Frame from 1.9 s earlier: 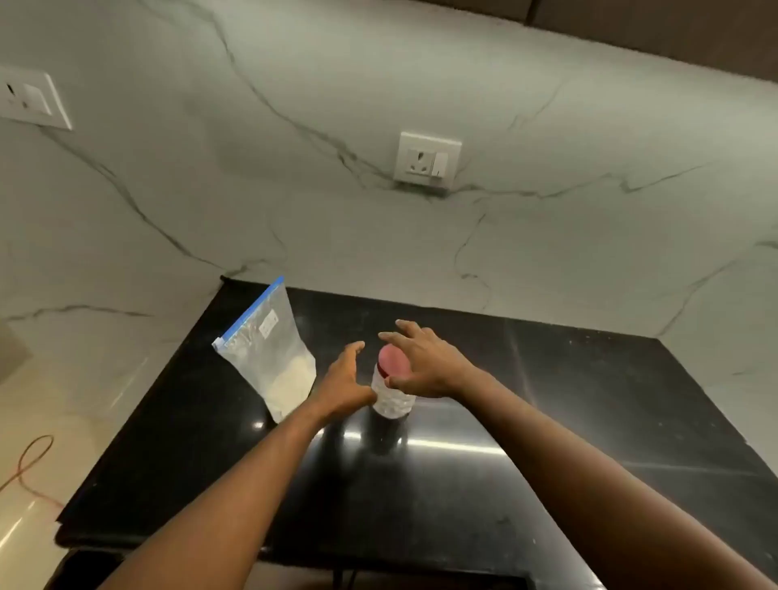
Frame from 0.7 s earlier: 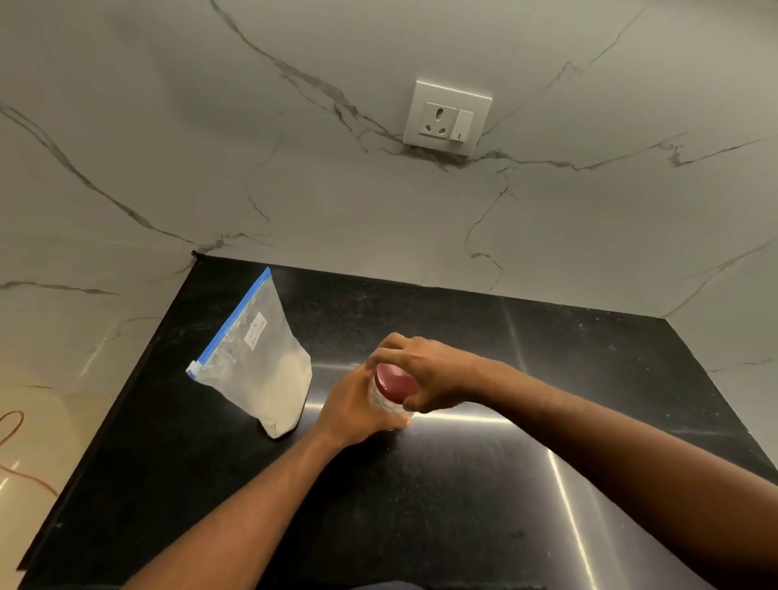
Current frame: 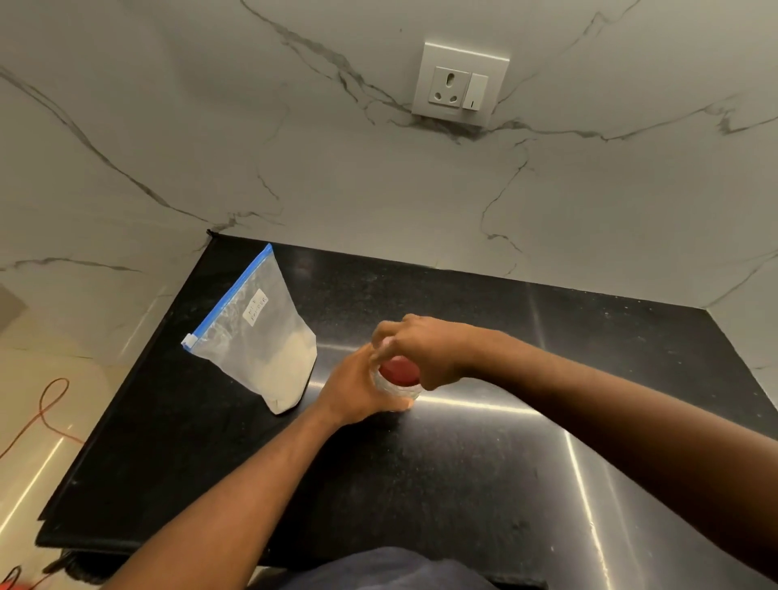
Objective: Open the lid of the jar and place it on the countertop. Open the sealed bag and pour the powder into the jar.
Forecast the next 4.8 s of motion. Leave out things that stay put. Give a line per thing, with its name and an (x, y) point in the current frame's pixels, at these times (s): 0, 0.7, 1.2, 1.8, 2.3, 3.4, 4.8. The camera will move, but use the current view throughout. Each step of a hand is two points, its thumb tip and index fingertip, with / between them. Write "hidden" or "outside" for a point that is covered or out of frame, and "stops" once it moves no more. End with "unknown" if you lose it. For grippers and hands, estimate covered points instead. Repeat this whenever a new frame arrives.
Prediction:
red jar lid: (400, 369) (395, 356) (397, 357) (398, 352) (444, 320) hidden (456, 364)
clear plastic bag with blue zipper: (259, 331) (259, 331) (259, 331) (259, 331) (259, 331) (259, 331) (263, 350)
left hand: (418, 403)/(408, 350) (421, 402)/(404, 348) (419, 402)/(404, 355) (420, 400)/(402, 350) (420, 404)/(401, 345) (325, 354)/(312, 333) (199, 351)/(188, 343)
right hand: (413, 382)/(369, 358) (384, 378)/(373, 332) (379, 379)/(370, 347) (379, 383)/(385, 319) (432, 354)/(439, 293) (393, 314)/(398, 290) (252, 301)/(224, 287)

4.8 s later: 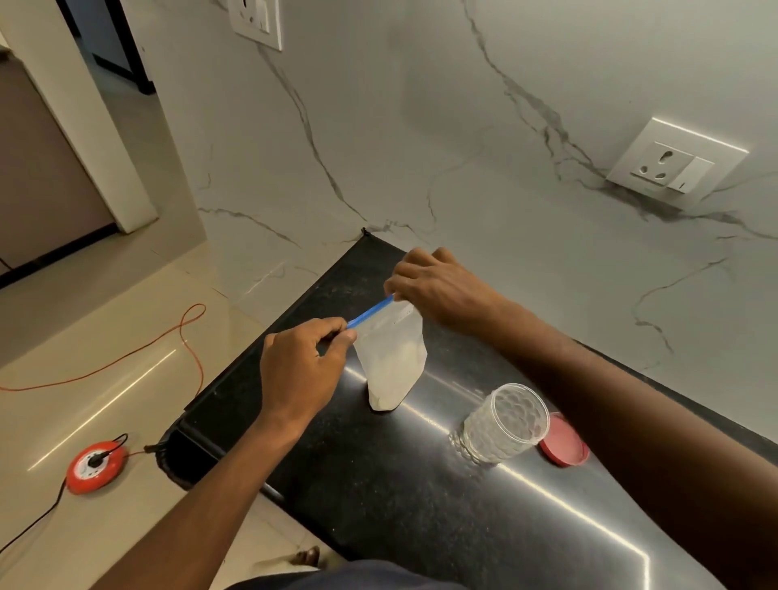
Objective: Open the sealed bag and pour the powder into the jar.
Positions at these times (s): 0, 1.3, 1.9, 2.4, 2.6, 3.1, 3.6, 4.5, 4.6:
clear plastic bag with blue zipper: (389, 349) (396, 353) (401, 355) (400, 358) (401, 356) (407, 355) (408, 365) (572, 316) (600, 334)
left hand: (350, 331)/(342, 320) (384, 308)/(386, 321) (391, 317)/(396, 324) (391, 325)/(393, 333) (387, 320)/(393, 332) (365, 300)/(365, 298) (446, 306)/(444, 283) (641, 248)/(643, 239) (667, 269)/(670, 258)
right hand: (400, 303)/(382, 284) (397, 303)/(396, 305) (400, 310)/(401, 310) (398, 320)/(394, 321) (406, 320)/(400, 319) (434, 327)/(442, 320) (422, 345)/(438, 346) (622, 356)/(594, 353) (646, 375)/(620, 373)

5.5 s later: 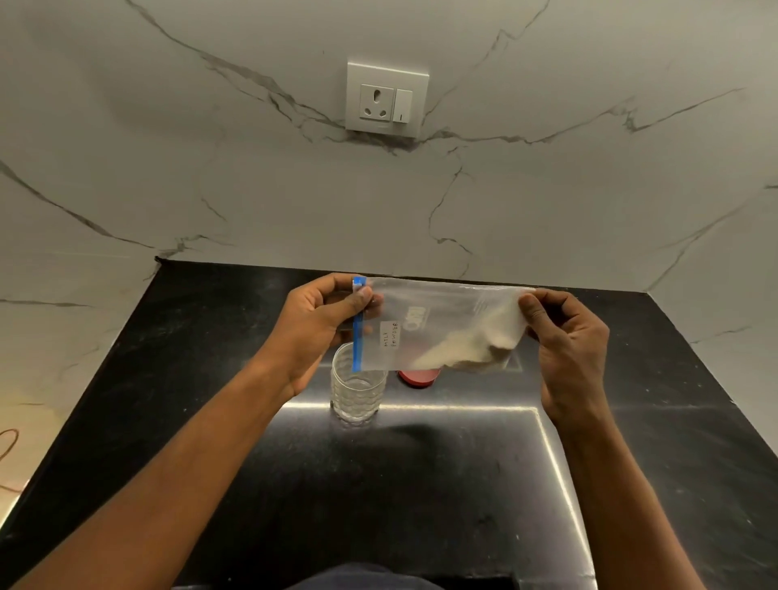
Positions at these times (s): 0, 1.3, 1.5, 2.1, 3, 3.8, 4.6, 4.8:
clear plastic bag with blue zipper: (440, 326) (423, 318) (421, 317) (419, 311) (413, 308) (398, 317) (413, 327) (414, 328)
left hand: (362, 293)/(368, 286) (332, 312)/(337, 300) (332, 312)/(335, 301) (332, 307)/(334, 297) (328, 310)/(328, 299) (324, 314)/(323, 303) (471, 288)/(461, 276) (470, 282)/(464, 290)
right hand: (527, 301)/(523, 295) (494, 263)/(494, 258) (490, 260)/(490, 258) (486, 253)/(487, 246) (472, 247)/(472, 238) (445, 254)/(442, 250) (488, 268)/(487, 266) (484, 281)/(494, 269)

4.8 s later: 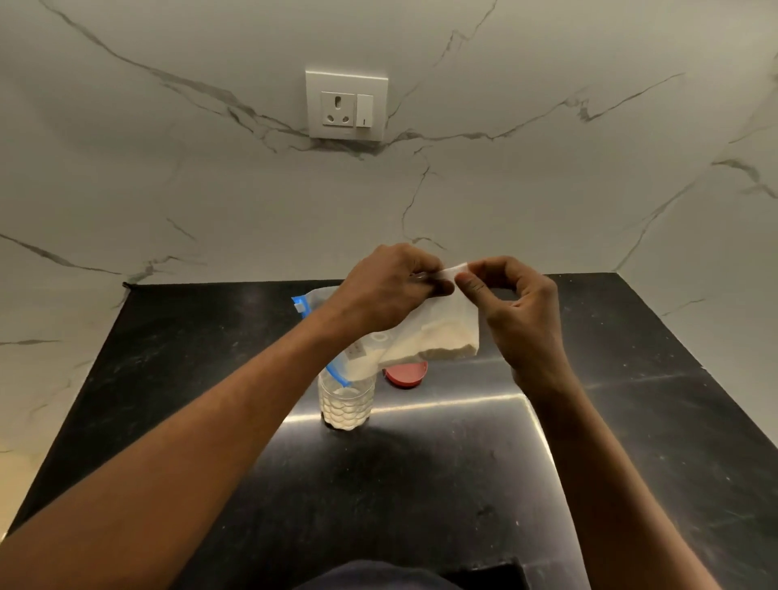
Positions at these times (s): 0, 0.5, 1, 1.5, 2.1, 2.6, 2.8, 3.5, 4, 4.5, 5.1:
clear plastic bag with blue zipper: (395, 331) (399, 330) (389, 328) (381, 327) (368, 324) (365, 319) (359, 322) (364, 326) (360, 326) (362, 325) (365, 332)
left hand: (445, 280)/(440, 288) (435, 294)/(431, 265) (321, 350)/(299, 321) (313, 353)/(304, 327) (315, 355)/(311, 338) (316, 354)/(311, 336) (316, 357)/(311, 338) (316, 360)/(311, 337) (316, 364)/(306, 337) stops
right hand: (458, 278)/(467, 266) (454, 317)/(450, 315) (449, 315)/(447, 317) (435, 316)/(442, 309) (410, 298)/(414, 301) (406, 292)/(411, 296) (398, 294)/(405, 300) (407, 297)/(418, 309) (397, 297)/(408, 299) (397, 296)/(408, 296) (389, 338)/(407, 318)

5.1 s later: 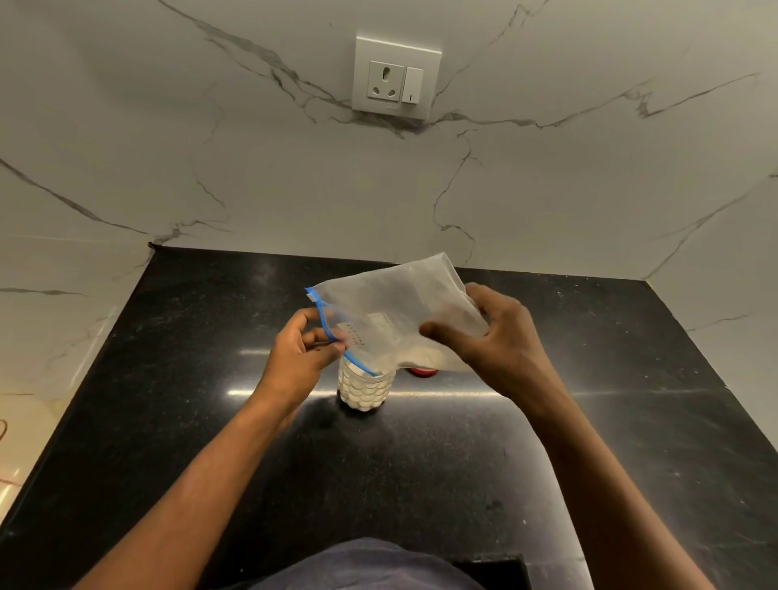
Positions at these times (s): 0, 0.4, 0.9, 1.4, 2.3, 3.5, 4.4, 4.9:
clear plastic bag with blue zipper: (395, 316) (404, 318) (394, 301) (386, 310) (379, 310) (375, 309) (392, 302) (380, 297)
right hand: (423, 325)/(442, 306) (461, 345)/(475, 321) (459, 335)/(496, 277) (456, 331)/(493, 286) (449, 324)/(465, 283) (400, 268)/(410, 257) (439, 305)/(455, 283) (416, 307)/(430, 293)

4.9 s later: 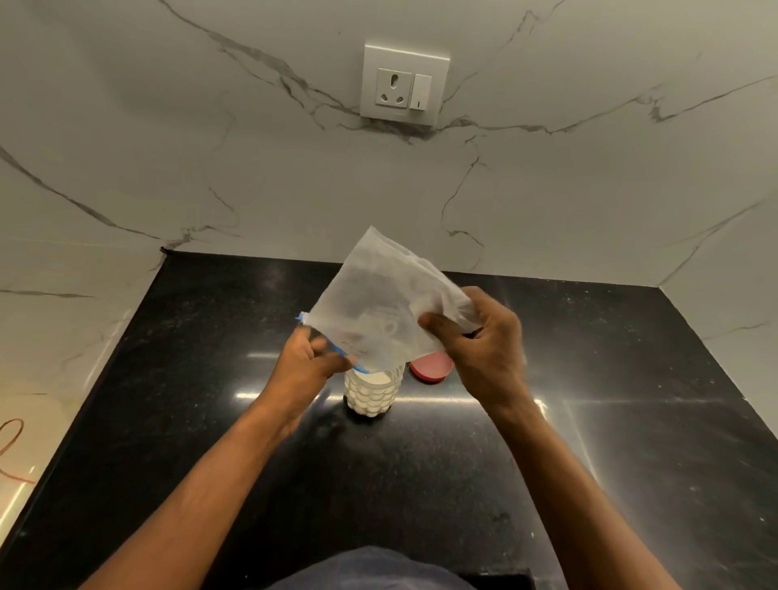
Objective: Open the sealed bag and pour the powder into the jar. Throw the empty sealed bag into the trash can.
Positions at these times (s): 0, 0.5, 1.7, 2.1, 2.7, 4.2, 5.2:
clear plastic bag with blue zipper: (387, 304) (391, 305) (419, 318) (419, 283) (389, 283) (409, 266) (387, 266)
left hand: (352, 364)/(345, 320) (353, 363)/(342, 317) (358, 346)/(346, 301) (350, 282)/(348, 254) (390, 255)/(382, 215) (353, 223)/(331, 190) (325, 318)/(345, 268)
right hand: (423, 315)/(437, 301) (433, 317)/(446, 311) (457, 269)/(464, 249) (491, 278)/(499, 248) (429, 249)/(428, 237) (496, 206)/(485, 202) (430, 310)/(414, 279)

